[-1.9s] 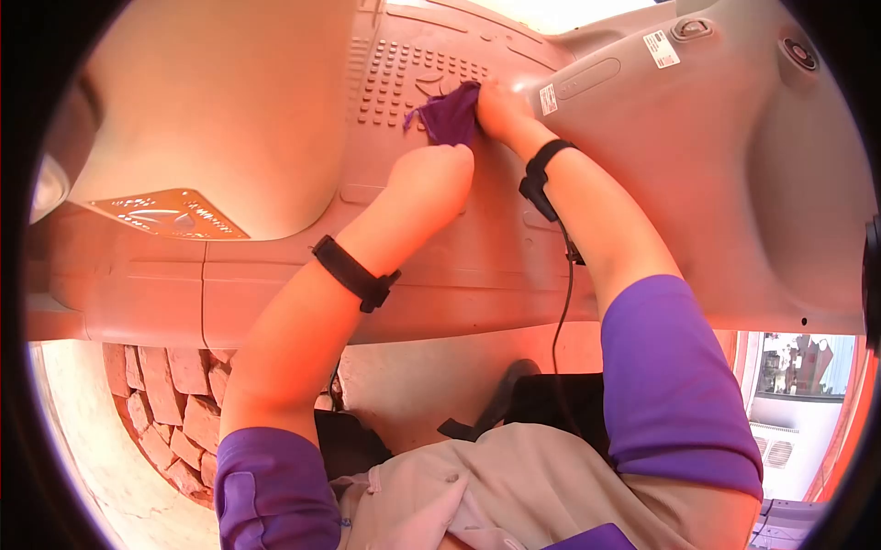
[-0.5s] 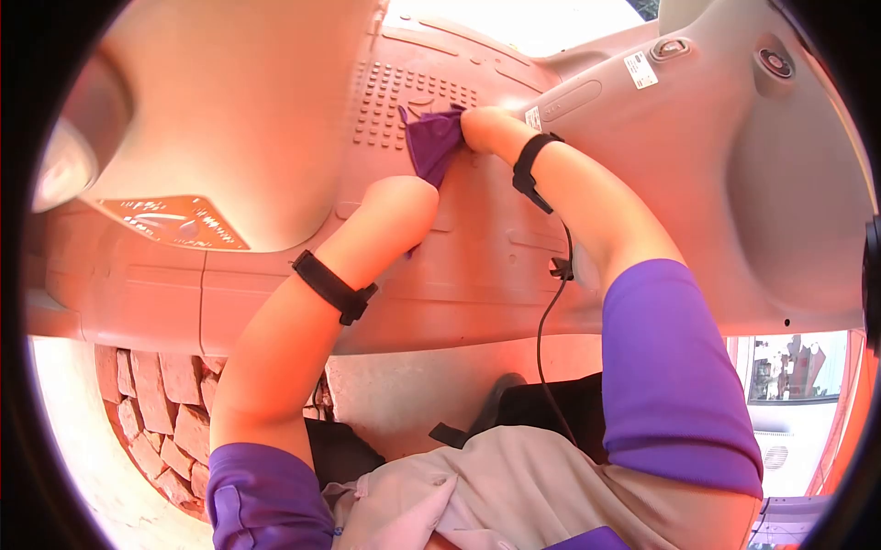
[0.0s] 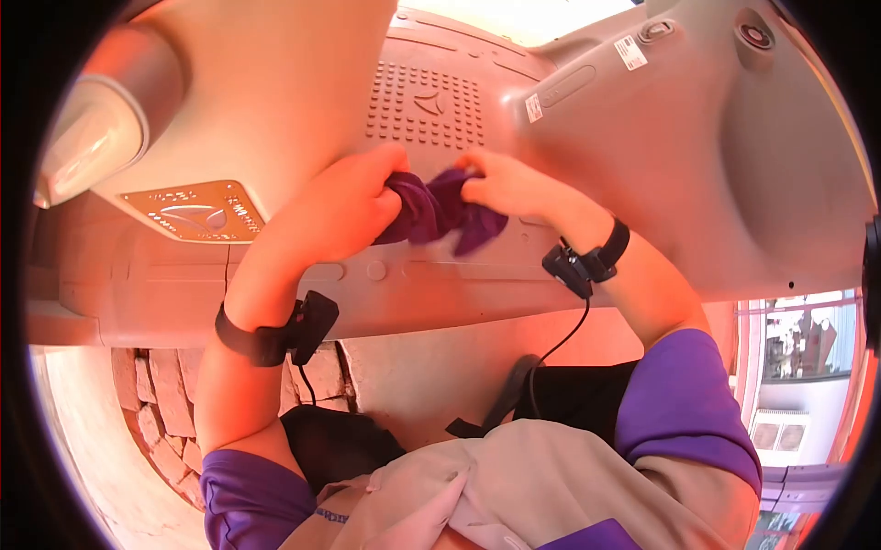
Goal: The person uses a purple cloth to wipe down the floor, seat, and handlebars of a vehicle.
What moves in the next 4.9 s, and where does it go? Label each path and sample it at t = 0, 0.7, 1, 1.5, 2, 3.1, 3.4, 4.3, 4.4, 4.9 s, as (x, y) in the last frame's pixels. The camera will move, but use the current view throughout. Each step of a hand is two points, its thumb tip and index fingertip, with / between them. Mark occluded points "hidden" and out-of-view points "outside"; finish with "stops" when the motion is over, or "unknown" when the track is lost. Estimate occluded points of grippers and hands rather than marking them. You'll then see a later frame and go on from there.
purple cloth: (438, 209) (473, 132) (453, 132) (467, 136) (460, 130) (463, 132) (440, 100) (415, 78) (395, 75) (392, 88)
left hand: (387, 190)/(396, 179) (431, 166)/(443, 154) (419, 159)/(421, 160) (458, 180)/(457, 180) (458, 184)/(457, 186) (452, 167)/(449, 167) (436, 139)/(431, 140) (427, 125)/(413, 109) (408, 121)/(392, 111) (409, 143)/(401, 138)
right hand: (461, 192)/(459, 176) (495, 109)/(498, 105) (466, 99)/(463, 96) (458, 98)/(455, 96) (459, 102)/(455, 97) (461, 122)/(460, 105) (443, 78)/(454, 69) (419, 74)/(417, 46) (399, 66)/(399, 43) (387, 74)/(382, 66)

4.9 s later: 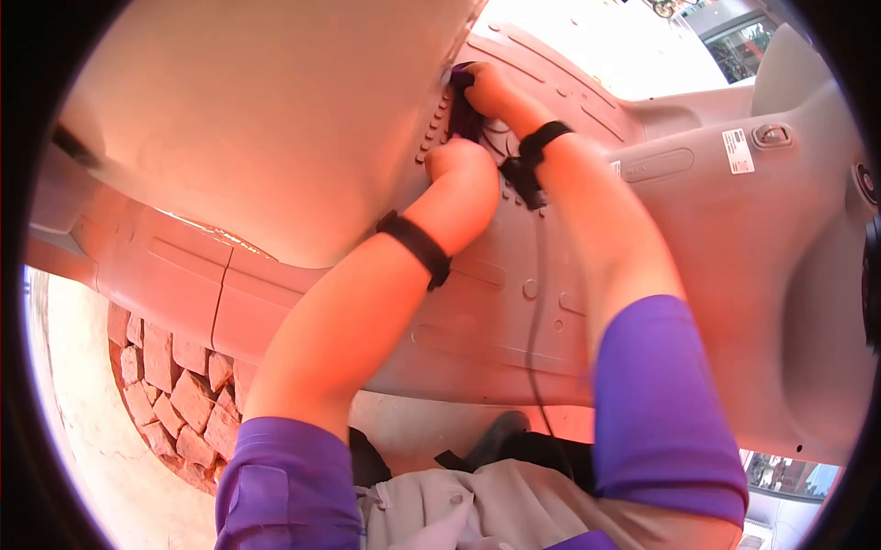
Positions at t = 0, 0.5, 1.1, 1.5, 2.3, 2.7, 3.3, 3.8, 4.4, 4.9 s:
purple cloth: (464, 107) (450, 145) (435, 193) (464, 168) (503, 226) (496, 220) (497, 212) (450, 203) (450, 235) (481, 302)
left hand: (466, 181)/(459, 171) (455, 234)/(456, 226) (438, 290)/(439, 288) (448, 263)/(450, 250) (449, 287)/(467, 271) (462, 280)/(466, 270) (474, 284)/(482, 268) (458, 278)/(454, 277) (424, 332)/(425, 333) (427, 387)/(432, 387)
right hand: (463, 89)/(460, 78) (453, 125)/(436, 105) (438, 168)/(427, 137) (476, 148)/(470, 123) (522, 205)/(524, 182) (503, 184)/(503, 176) (513, 172)/(509, 168) (461, 160)/(455, 146) (447, 231)/(477, 203) (494, 288)/(517, 250)

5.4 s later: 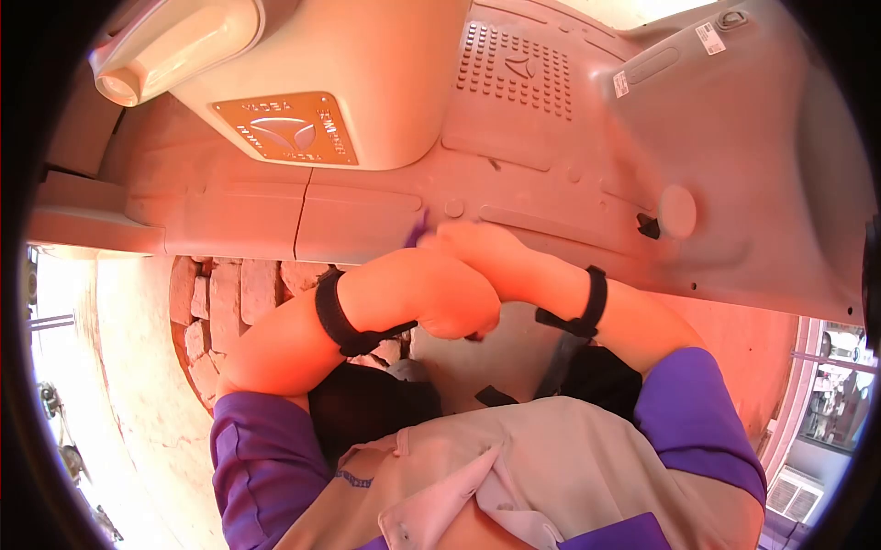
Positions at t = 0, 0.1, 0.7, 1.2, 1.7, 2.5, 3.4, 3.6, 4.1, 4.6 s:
purple cloth: (417, 236) (489, 333) (533, 247) (654, 81) (662, 129) outside (400, 148) (395, 63) (368, 146) (173, 50)
left hand: (453, 327)/(455, 333) (463, 320)/(469, 325) (489, 284)/(501, 290) (615, 117)/(612, 115) (589, 150)/(600, 151) (437, 64)/(445, 60) (340, 147)/(336, 140) (292, 115)/(281, 105) (327, 175)/(318, 171) (137, 108)/(118, 117)
right hand: (446, 280)/(437, 250) (461, 287)/(449, 259) (549, 243)/(556, 223) (674, 75)/(674, 66) (694, 121)/(702, 106) outside (403, 141)/(416, 101) (419, 35)/outside (378, 164)/(351, 142) (150, 131)/(117, 121)

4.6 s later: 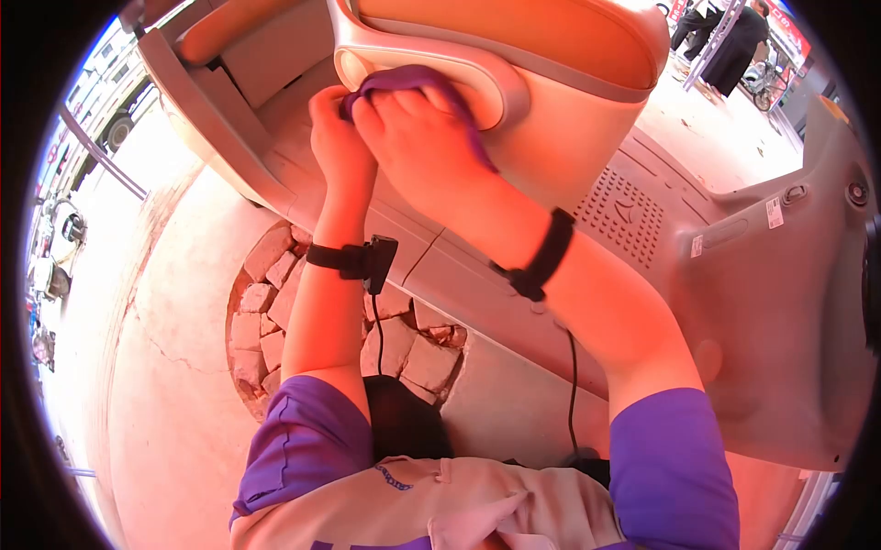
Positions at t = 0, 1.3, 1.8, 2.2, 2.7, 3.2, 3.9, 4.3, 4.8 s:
purple cloth: (417, 85) (368, 90) (363, 120) (404, 168) (448, 219) (458, 198) (574, 241) (444, 316) (582, 202)
left hand: (363, 100)/(344, 94) (340, 113)/(330, 113) (343, 106)/(338, 106) (378, 99)/(364, 84) (455, 121)/(463, 106) (377, 75)/(376, 62) (515, 236)/(519, 236) (417, 218)/(414, 216) (409, 85)/(422, 80)
right hand: (384, 133)/(367, 105) (361, 116)/(344, 86) (385, 127)/(368, 106) (432, 189)/(415, 160) (467, 226)/(468, 195) (503, 257)/(519, 219) (605, 256)/(613, 237) (469, 351)/(460, 338) (652, 223)/(654, 205)

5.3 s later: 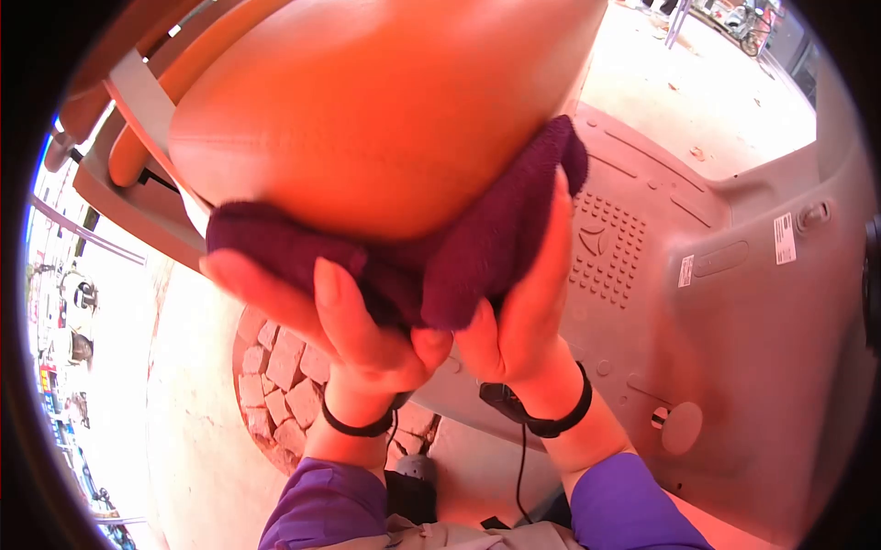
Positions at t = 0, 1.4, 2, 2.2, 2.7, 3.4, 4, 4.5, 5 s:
purple cloth: (434, 261) outside outside outside (216, 51) hidden hidden hidden hidden
left hand: (453, 308)/(302, 255) (268, 21)/outside outside outside (184, 116)/(206, 87) unknown
right hand: (457, 286)/(545, 162) (302, 4)/outside outside outside (182, 35)/(209, 23) unknown

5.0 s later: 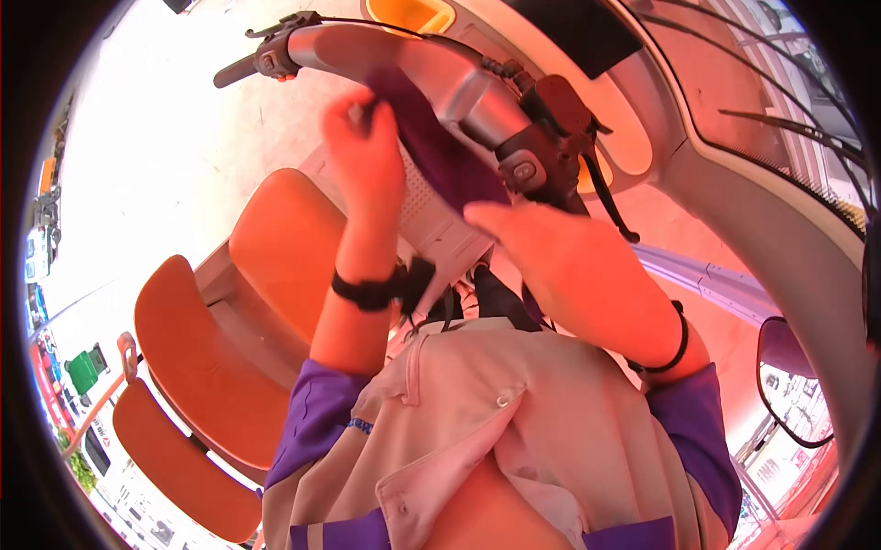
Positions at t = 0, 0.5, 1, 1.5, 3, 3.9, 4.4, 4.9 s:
purple cloth: (440, 151) (471, 162) (456, 147) (445, 135) (444, 110) (459, 101) (445, 121) (435, 129)
left hand: (387, 106)/(370, 93) (433, 118)/(449, 86) (430, 112)/(440, 69) (414, 131)/(415, 81) (421, 55)/(440, 38) (446, 76)/(458, 52) (455, 69)/(470, 50) (453, 67)/(473, 53)
right hand: (515, 256)/(492, 219) (510, 241)/(492, 201) (495, 198)/(471, 193) (490, 188)/(470, 185) (495, 186)/(478, 186) (497, 170)/(484, 173) (486, 150)/(467, 151) (481, 158)/(466, 159)

